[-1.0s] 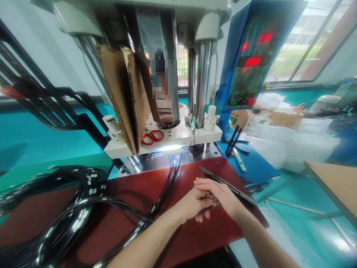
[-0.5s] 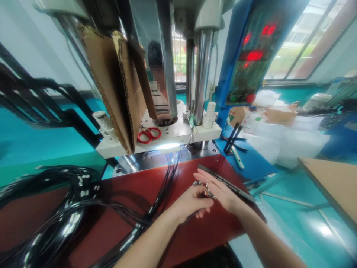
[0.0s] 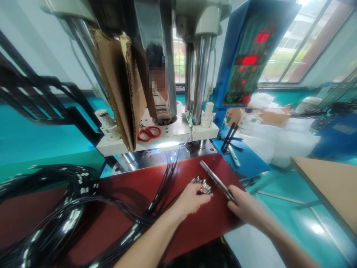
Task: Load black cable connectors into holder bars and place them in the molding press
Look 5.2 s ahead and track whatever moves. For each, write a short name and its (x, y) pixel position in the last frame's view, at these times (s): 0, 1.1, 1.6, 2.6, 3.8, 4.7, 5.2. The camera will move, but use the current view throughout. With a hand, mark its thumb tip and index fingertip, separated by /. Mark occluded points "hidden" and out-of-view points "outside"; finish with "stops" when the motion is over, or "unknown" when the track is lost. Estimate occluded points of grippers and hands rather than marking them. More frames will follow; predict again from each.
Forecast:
long metal holder bar: (218, 181) (210, 177) (214, 178) (211, 178) (207, 181) (211, 181) (208, 182)
bundle of black cables with connectors: (122, 206) (125, 208) (130, 206) (129, 207) (126, 205) (126, 204) (122, 203)
left hand: (210, 198)/(207, 197) (210, 196)/(209, 196) (212, 195)/(209, 198) (213, 191)/(209, 194) (209, 191)/(206, 195) (206, 183)/(203, 189) (202, 181)/(199, 186)
right hand: (233, 201)/(230, 200) (216, 186)/(209, 191) (218, 187)/(211, 184) (216, 187)/(212, 178) (213, 190)/(209, 180) (217, 190)/(211, 181) (213, 190)/(209, 181)

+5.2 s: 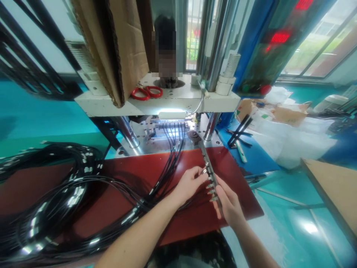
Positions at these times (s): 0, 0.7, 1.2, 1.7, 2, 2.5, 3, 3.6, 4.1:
bundle of black cables with connectors: (123, 187) (124, 188) (120, 186) (119, 186) (117, 186) stops
left hand: (206, 174)/(202, 179) (209, 173)/(202, 177) (201, 166)/(197, 168) (200, 165)/(196, 171) (199, 163)/(195, 169) (196, 163)/(194, 167) (196, 167)/(193, 169) (196, 168)/(193, 170) (194, 165)/(195, 165)

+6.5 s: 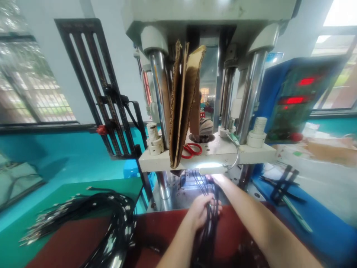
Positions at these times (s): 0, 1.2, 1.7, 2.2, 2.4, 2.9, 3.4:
long metal holder bar: hidden hidden hidden hidden (214, 180) (277, 218) (322, 253)
bundle of black cables with connectors: (209, 223) (211, 220) (208, 218) (220, 222) (248, 229) outside outside
left hand: (212, 194)/(214, 196) (208, 190)/(213, 194) (210, 187)/(213, 190) (214, 187)/(224, 193) (223, 186)/(235, 188) (306, 258)/outside (267, 243)/(266, 241)

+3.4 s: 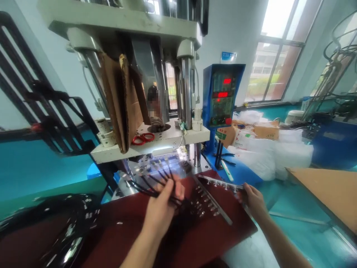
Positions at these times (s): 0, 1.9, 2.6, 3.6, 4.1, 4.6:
long metal holder bar: (214, 201) (214, 201) (208, 193) hidden hidden hidden
bundle of black cables with connectors: hidden (137, 221) (151, 232) (127, 188) (131, 189) (136, 192)
bundle of black cables with connectors: (170, 196) outside hidden hidden hidden hidden
left hand: (175, 179)/(178, 179) (80, 209)/(88, 200) (151, 231)/(151, 232) (149, 176)/(149, 176) (151, 176)/(151, 178) (154, 180)/(155, 182)
right hand: (242, 183)/(241, 186) (167, 224)/(161, 210) (223, 212)/(217, 209) unknown

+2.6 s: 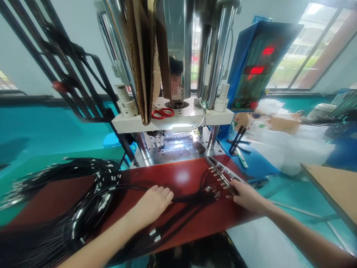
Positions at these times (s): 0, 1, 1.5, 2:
bundle of black cables with connectors: (167, 199) (145, 159) (148, 161) (153, 164)
left hand: (170, 199)/(169, 200) (166, 151)/(165, 152) (168, 152)/(168, 154) (170, 156)/(171, 158)

